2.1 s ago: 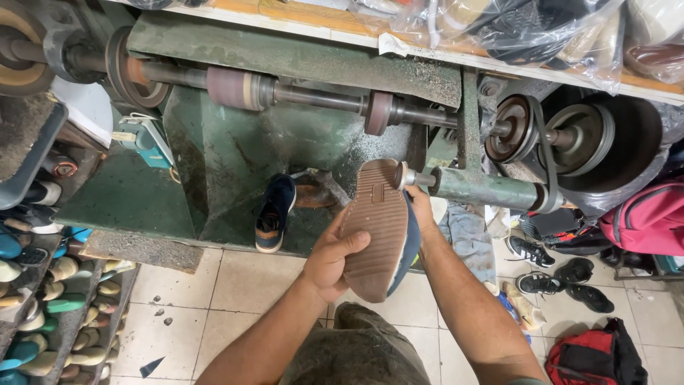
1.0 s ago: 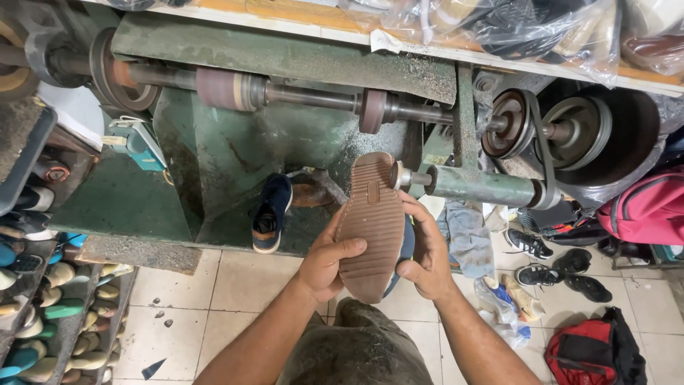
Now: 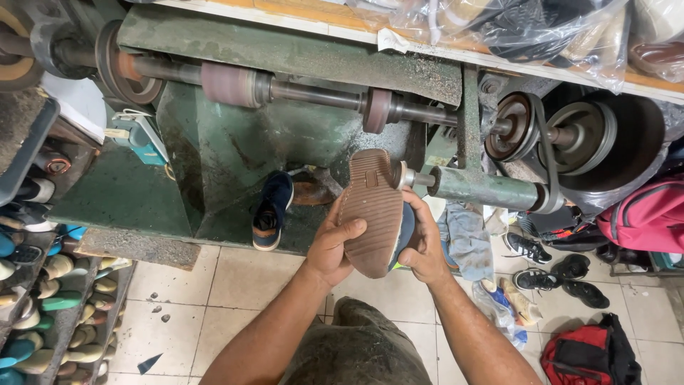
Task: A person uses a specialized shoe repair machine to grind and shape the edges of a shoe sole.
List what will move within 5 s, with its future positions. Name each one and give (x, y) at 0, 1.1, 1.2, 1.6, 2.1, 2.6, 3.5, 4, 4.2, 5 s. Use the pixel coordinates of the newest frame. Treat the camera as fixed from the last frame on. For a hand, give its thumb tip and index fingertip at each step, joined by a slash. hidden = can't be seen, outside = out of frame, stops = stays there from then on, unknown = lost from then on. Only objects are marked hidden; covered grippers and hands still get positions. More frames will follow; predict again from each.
navy sneaker with brown sole: (375, 214) (372, 206) (371, 205) (372, 202) (371, 199) (373, 195) (375, 184) (368, 212) (365, 239) (380, 268)
left hand: (368, 222)/(357, 182) (369, 208)/(355, 181) (369, 207)/(354, 182) (370, 199)/(353, 181) (367, 189)/(351, 179) (365, 180)/(353, 180) (363, 169)/(364, 173) (367, 206)/(355, 185) (363, 257)/(349, 209) (365, 297)/(354, 236)
right hand: (404, 263)/(402, 191) (414, 227)/(394, 183) (414, 223)/(393, 181) (414, 211)/(390, 178) (411, 201)/(389, 176) (408, 188)/(382, 176) (403, 175)/(379, 172) (397, 237)/(391, 196) (392, 298)/(388, 224) (411, 347)/(409, 258)

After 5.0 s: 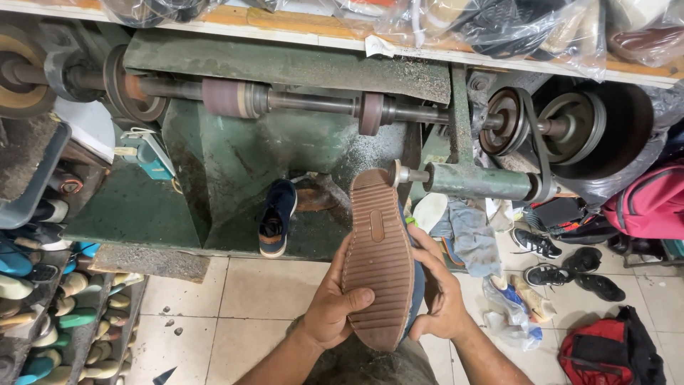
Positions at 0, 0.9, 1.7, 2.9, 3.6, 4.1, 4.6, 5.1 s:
navy sneaker with brown sole: (382, 260) (385, 263) (374, 215) (376, 210) (371, 195) (372, 186) (376, 178) (362, 257)
left hand: (368, 288)/(356, 232) (372, 288)/(365, 229) (364, 222)/(360, 189) (367, 211)/(359, 187) (366, 186)/(353, 176) (364, 176)/(356, 177) (364, 168)/(366, 170) (341, 283)/(348, 230)
right hand: (416, 333)/(409, 248) (424, 333)/(412, 243) (399, 258)/(399, 192) (412, 225)/(401, 181) (411, 193)/(390, 171) (406, 177)/(384, 180) (402, 169)/(385, 169) (428, 229)/(412, 203)

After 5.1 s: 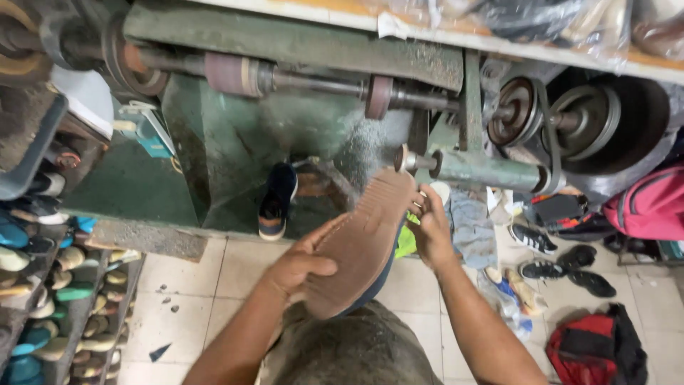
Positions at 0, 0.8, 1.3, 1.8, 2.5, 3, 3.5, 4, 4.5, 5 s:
navy sneaker with brown sole: (361, 244) (367, 259) (358, 263) (361, 260) (389, 224) (385, 198) (374, 174) (376, 188) stops
left hand: (339, 269)/(348, 216) (349, 298)/(338, 240) (336, 311)/(322, 243) (339, 307)/(325, 238) (386, 268)/(349, 213) (375, 214)/(350, 179) (360, 176)/(347, 155) (362, 202)/(365, 181) (365, 196)/(369, 175) (364, 187)/(366, 173)
right hand: (429, 219)/(414, 192) (394, 252)/(397, 221) (386, 259)/(395, 214) (392, 251)/(397, 205) (405, 201)/(394, 173) (409, 174)/(404, 171) (401, 168)/(395, 170) (371, 237)/(400, 207) (375, 232)/(405, 202) (381, 220)/(406, 190)

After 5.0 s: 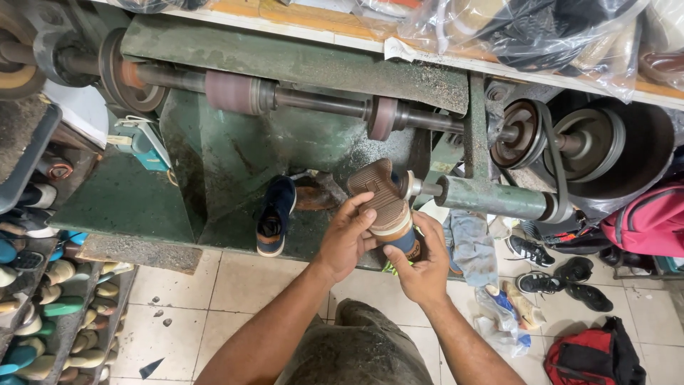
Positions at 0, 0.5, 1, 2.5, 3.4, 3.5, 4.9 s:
navy sneaker with brown sole: (385, 206) (381, 207) (379, 214) (380, 242) (384, 271) (383, 271) (372, 253)
left hand: (372, 212)/(373, 195) (370, 212)/(368, 196) (371, 220)/(362, 203) (370, 282)/(372, 220) (377, 299)/(357, 233) (376, 298)/(356, 234) (352, 258)/(324, 217)
right hand: (390, 246)/(416, 215) (393, 241)/(411, 210) (399, 234)/(408, 205) (413, 214)/(395, 199) (404, 201)/(388, 207) (403, 201)/(388, 208) (393, 303)/(413, 269)

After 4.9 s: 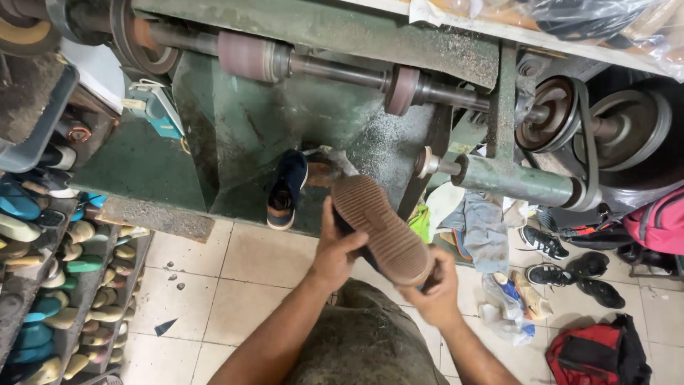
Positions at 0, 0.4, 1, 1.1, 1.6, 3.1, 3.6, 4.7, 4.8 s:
navy sneaker with brown sole: (382, 232) (399, 219) (399, 198) (400, 196) (395, 180) (381, 192) (375, 205) (380, 230) (379, 233)
left hand: (361, 235)/(335, 193) (393, 228)/(373, 175) (396, 194)/(373, 153) (391, 189)/(370, 154) (378, 164)/(378, 151) (365, 200)/(356, 180) (365, 238)/(360, 198) (354, 247)/(356, 208) (355, 252)/(356, 210)
right hand: (399, 284)/(422, 251) (401, 288)/(435, 259) (396, 258)/(436, 225) (394, 252)/(434, 220) (391, 219)/(425, 190) (410, 206)/(423, 174) (420, 205)/(417, 174) (429, 195)/(406, 176) (427, 192)/(406, 180)

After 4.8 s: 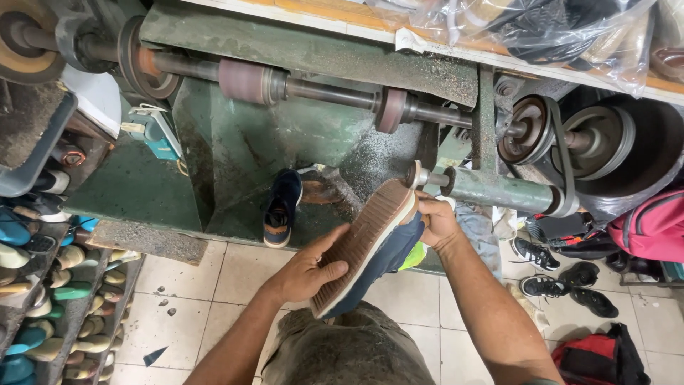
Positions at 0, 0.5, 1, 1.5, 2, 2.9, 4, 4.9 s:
navy sneaker with brown sole: (372, 246) (385, 271) (389, 230) (384, 205) (381, 188) (406, 289) outside outside
left hand: (349, 265)/(349, 224) (368, 311)/(379, 256) (378, 244)/(374, 206) (375, 203)/(366, 185) (373, 175)/(361, 176) (368, 318)/(401, 266) outside outside
right hand: (416, 205)/(396, 194) (403, 196)/(389, 193) (428, 216)/(426, 198) (421, 235)/(413, 183) (415, 196)/(401, 172) (470, 310)/(472, 277) outside outside

